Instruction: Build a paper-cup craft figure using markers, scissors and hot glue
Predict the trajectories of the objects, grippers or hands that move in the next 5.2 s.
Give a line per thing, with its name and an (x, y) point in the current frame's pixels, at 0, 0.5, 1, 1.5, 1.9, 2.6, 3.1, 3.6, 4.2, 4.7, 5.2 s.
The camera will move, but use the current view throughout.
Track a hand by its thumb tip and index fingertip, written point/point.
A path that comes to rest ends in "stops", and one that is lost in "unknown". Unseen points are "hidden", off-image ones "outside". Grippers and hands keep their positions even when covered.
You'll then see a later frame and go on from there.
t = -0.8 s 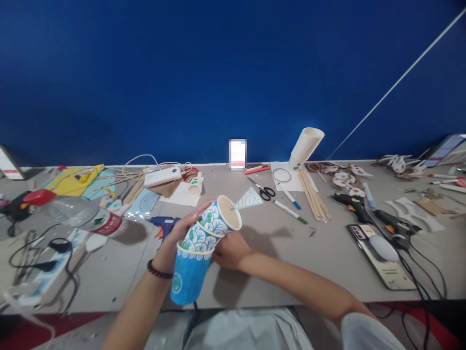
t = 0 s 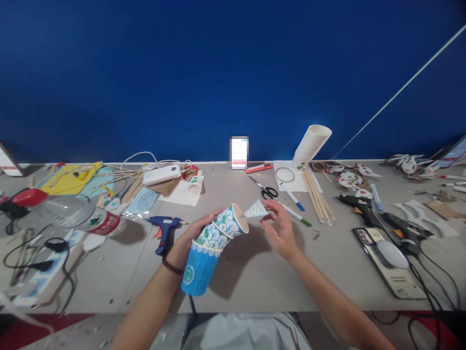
blue patterned stacked paper-cup figure: (210, 243) (212, 245) (213, 246) (221, 238) (229, 238) (243, 210) (232, 194) (222, 191) stops
striped triangular paper tail: (256, 209) (258, 213) (258, 218) (251, 195) (247, 192) (283, 203) (258, 180) (245, 176) stops
left hand: (217, 217)/(230, 210) (219, 219)/(231, 212) (220, 221)/(232, 214) (218, 217)/(228, 205) (230, 219)/(231, 206) (222, 209)/(228, 203) (219, 202)/(218, 197) (210, 198)/(209, 192) (220, 206)/(210, 193) (219, 210)/(218, 199) (228, 217)/(226, 224)
right hand: (264, 221)/(264, 205) (259, 231)/(251, 218) (256, 234)/(246, 223) (261, 229)/(259, 219) (249, 227)/(243, 214) (266, 211)/(265, 206) (255, 216)/(254, 204) (243, 229)/(243, 220) (236, 230)/(233, 222) (194, 186)/(189, 181) unknown

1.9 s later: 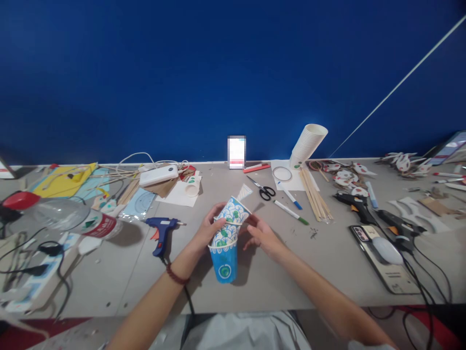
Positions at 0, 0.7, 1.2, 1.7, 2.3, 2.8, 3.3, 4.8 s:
blue patterned stacked paper-cup figure: (226, 238) (240, 210) (229, 195) (219, 191) stops
striped triangular paper tail: (245, 192) (281, 203) (256, 180) (243, 176) stops
cut white paper-cup piece: (192, 185) (192, 185) (192, 185) (192, 185) (192, 185) (192, 185) hidden (250, 217)
left hand: (227, 219)/(229, 206) (220, 209)/(225, 203) (216, 203)/(215, 197) (208, 199)/(207, 193) (217, 206)/(208, 194) (217, 211)/(216, 199) (226, 217)/(224, 224) (232, 228)/(238, 227)
right hand: (246, 227)/(241, 213) (264, 211)/(263, 205) (253, 216)/(251, 204) (241, 229)/(241, 219) (234, 230)/(230, 222) (191, 186)/(186, 181) unknown

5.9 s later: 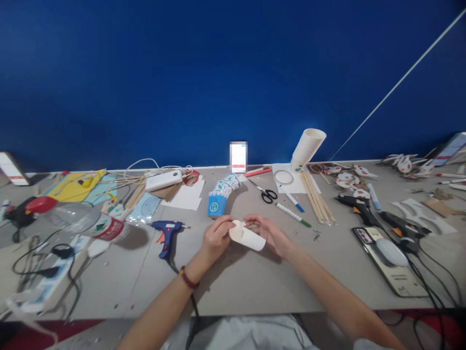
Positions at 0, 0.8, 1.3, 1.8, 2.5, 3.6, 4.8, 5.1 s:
cut white paper-cup piece: (248, 236) (245, 224) (240, 220) (243, 216) hidden (237, 236) (226, 223) (228, 225)
black-handled scissors: (265, 193) (265, 193) (265, 193) (265, 193) (265, 193) (263, 193) (253, 231) (250, 235)
left hand: (231, 226)/(236, 227) (238, 227)/(237, 210) (231, 221)/(231, 209) (232, 223)/(229, 209) (251, 255)/(244, 219) (239, 226)/(235, 229) (228, 215)/(226, 215) (228, 216)/(226, 217)
right hand: (257, 217)/(247, 219) (253, 220)/(253, 218) (253, 219)/(256, 225) (259, 214)/(257, 222) unknown

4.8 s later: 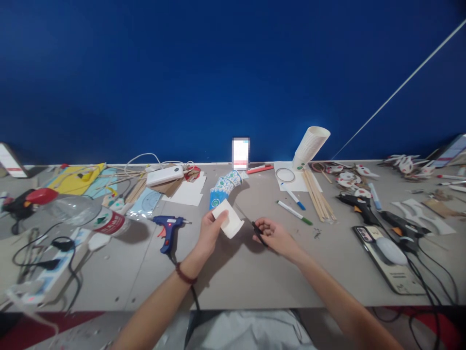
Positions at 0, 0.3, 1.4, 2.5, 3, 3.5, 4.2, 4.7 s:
cut white paper-cup piece: (228, 219) (230, 221) (234, 225) (236, 230) (236, 231) (236, 231) (236, 231) (236, 235)
left hand: (230, 211)/(227, 212) (230, 212)/(228, 213) (233, 216)/(231, 218) (238, 221)/(234, 223) (238, 223)/(235, 224) (238, 223)/(235, 225) (238, 221)/(234, 225) (236, 217)/(234, 222)
right hand: (251, 237)/(255, 229) (247, 243)/(253, 233) (245, 241)/(252, 236) (247, 239)/(253, 237) stops

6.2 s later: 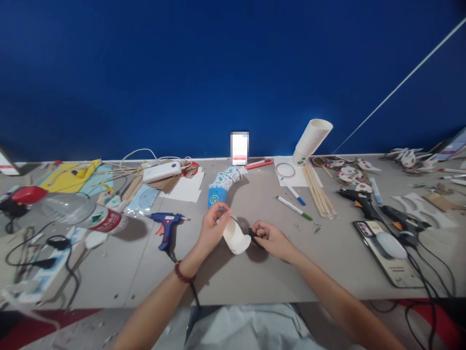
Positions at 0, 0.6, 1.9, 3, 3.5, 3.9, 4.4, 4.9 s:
cut white paper-cup piece: (236, 236) (233, 233) (248, 230) (268, 180) stops
black-handled scissors: (250, 231) (252, 232) (289, 204) (269, 212) (270, 208) (267, 203) stops
small white paper triangle: hidden (232, 208) (270, 205) (257, 217) stops
left hand: (233, 212)/(228, 213) (229, 208)/(224, 210) (243, 215)/(242, 215) (249, 187)/(252, 184) (253, 231)/(261, 225) (258, 240)/(264, 227) (253, 241)/(260, 229) (241, 244)/(244, 236)
right hand: (248, 240)/(254, 237) (249, 238)/(255, 236) (275, 207)/(285, 204) (264, 213)/(272, 210) (271, 209)/(275, 208) (270, 203)/(268, 203) (287, 191)/(289, 189) (293, 196)/(295, 200)

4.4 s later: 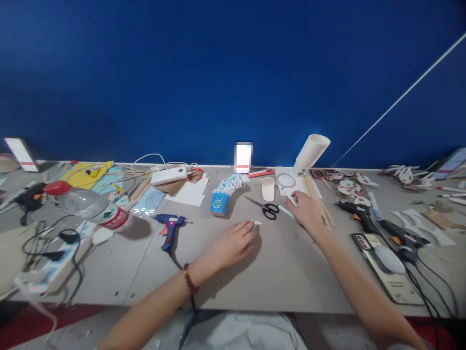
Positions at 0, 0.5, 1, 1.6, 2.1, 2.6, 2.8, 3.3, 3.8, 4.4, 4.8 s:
blue and white marker: (293, 201) (299, 202) (290, 301) (297, 225) (272, 216) stops
left hand: (253, 247)/(260, 235) (241, 248)/(244, 241) (255, 300)/(247, 293) (246, 269)/(244, 267) (255, 243)/(252, 240) (254, 241)/(250, 238) stops
right hand: (288, 200)/(290, 199) (293, 205)/(295, 209) (261, 290)/(255, 299) (278, 217)/(278, 223) (258, 209)/(263, 215) (258, 211)/(264, 219) stops

